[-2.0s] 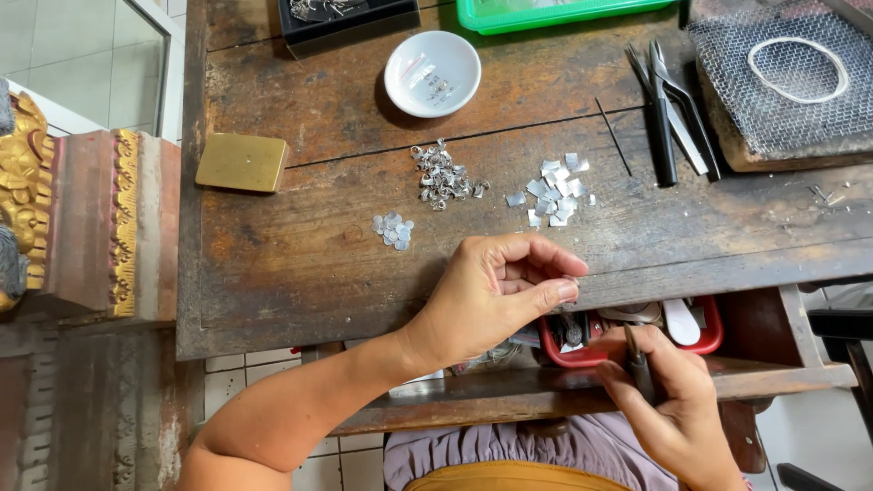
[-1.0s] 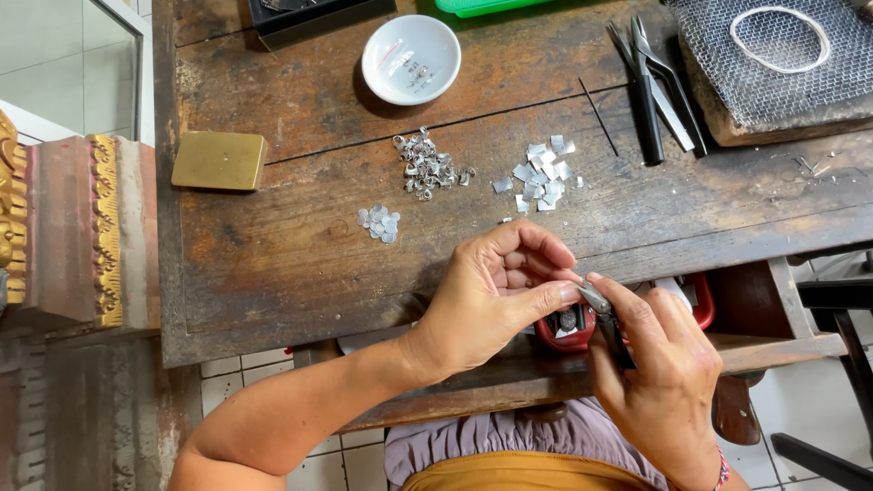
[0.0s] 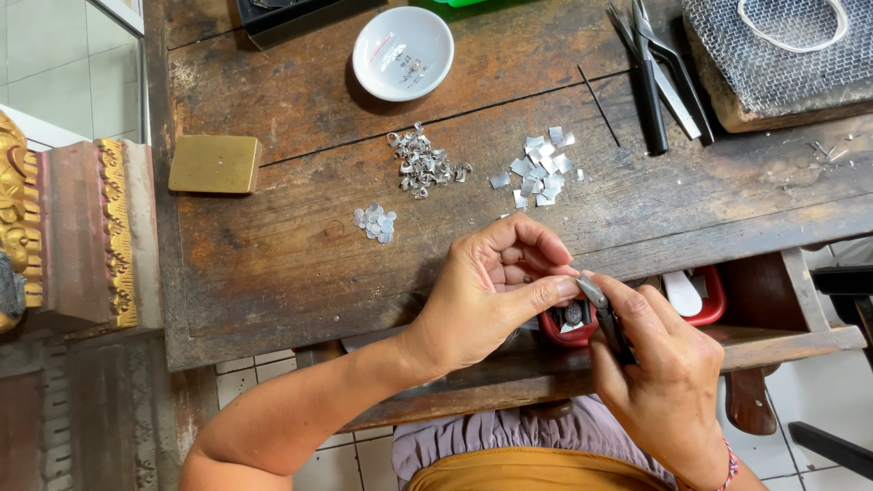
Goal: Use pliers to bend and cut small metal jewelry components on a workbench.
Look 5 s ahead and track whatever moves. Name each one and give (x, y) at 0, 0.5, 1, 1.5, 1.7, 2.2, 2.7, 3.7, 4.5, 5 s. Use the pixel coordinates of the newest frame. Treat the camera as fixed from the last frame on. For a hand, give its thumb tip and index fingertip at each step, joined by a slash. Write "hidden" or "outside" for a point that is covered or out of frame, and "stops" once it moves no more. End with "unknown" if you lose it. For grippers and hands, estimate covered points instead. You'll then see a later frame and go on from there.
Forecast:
black-handled cutting pliers: (608, 322) (637, 307) (615, 320) (614, 318) (609, 323) (608, 324) (605, 328) (606, 332) stops
right hand: (612, 327)/(593, 272) (629, 322)/(631, 264) (607, 311)/(605, 266) (606, 307)/(599, 262) (607, 314)/(595, 268) (607, 318)/(591, 267) (608, 327)/(588, 271) (611, 340)/(589, 278) (610, 347)/(586, 287) (608, 345)/(583, 287)

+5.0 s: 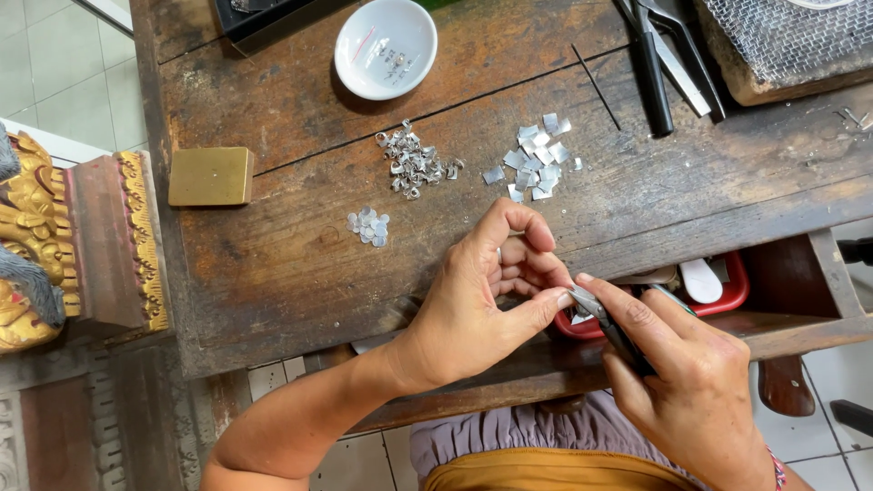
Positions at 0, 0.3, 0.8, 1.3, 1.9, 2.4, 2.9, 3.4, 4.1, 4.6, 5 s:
black-handled cutting pliers: (612, 331) (611, 328) (638, 322) (668, 335) (654, 334) (664, 330) (672, 326) (679, 323) (660, 327) (649, 328) (647, 337)
small silver metal disc: (569, 289) (566, 284) (567, 281) (537, 228) hidden hidden hidden hidden hidden hidden hidden
left hand: (569, 297)/(542, 255) (564, 289)/(542, 255) (562, 289)/(555, 252) (525, 229)/(533, 219) (524, 243)/(520, 227) (285, 260)/(302, 227) (335, 273)/(328, 269) (341, 269)/(341, 274) (348, 272)/(344, 281) (345, 265)/(339, 283) (415, 344)/(403, 348)
right hand: (618, 337)/(587, 279) (616, 341)/(587, 278) (635, 341)/(604, 279) (668, 319)/(643, 282) (657, 327)/(632, 282) (698, 270)/(709, 239) unknown

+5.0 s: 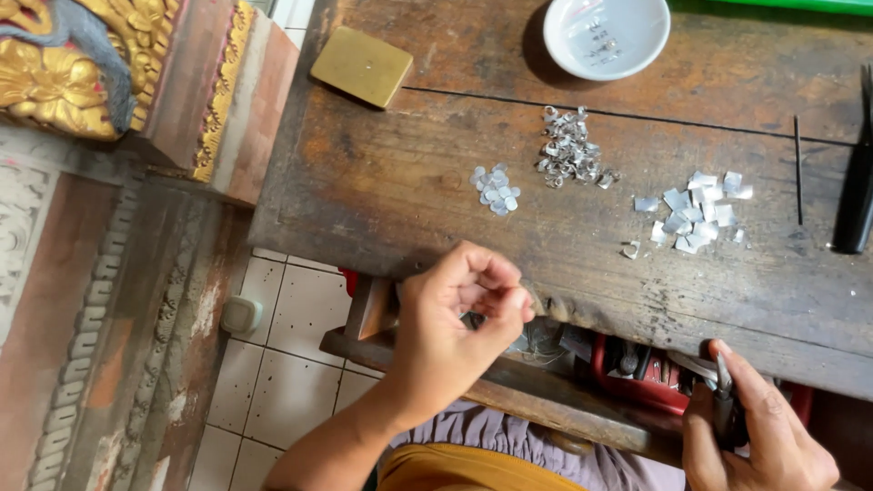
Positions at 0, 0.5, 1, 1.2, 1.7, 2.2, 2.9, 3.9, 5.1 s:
black-handled cutting pliers: (724, 401) (724, 394) (717, 389) (711, 408) (748, 248) (707, 287) (724, 279) (691, 292) (716, 287)
small silver metal disc: hidden (526, 293) (526, 298) (546, 297) (657, 254) (650, 232) (647, 228) (645, 245) (654, 248)
left hand: (523, 298)/(516, 295) (537, 308)/(518, 270) (540, 315)/(530, 288) (551, 309)/(549, 294) (654, 260)/(657, 244) (647, 240)/(651, 214) (628, 233)/(619, 190) (644, 254)/(622, 209) (643, 251)/(627, 210)
right hand: (712, 379)/(724, 346) (709, 384)/(729, 338) (700, 375)/(719, 334) (688, 397)/(686, 338) (750, 250)/(737, 181) (706, 285)/(702, 221) (723, 290)/(726, 212) (690, 290)/(678, 234) (718, 298)/(710, 226)

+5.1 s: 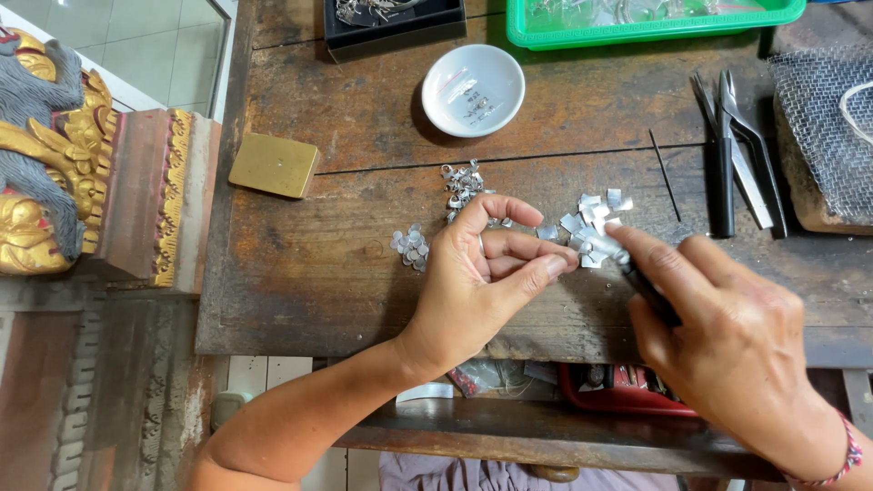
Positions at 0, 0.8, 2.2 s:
black-handled cutting pliers: (638, 280) (634, 271) (611, 293)
left hand: (559, 265)/(537, 230) (483, 246)/(482, 234) (553, 271)/(517, 238)
right hand: (644, 289)/(616, 226) (640, 278)/(615, 220) (619, 293)/(583, 239)

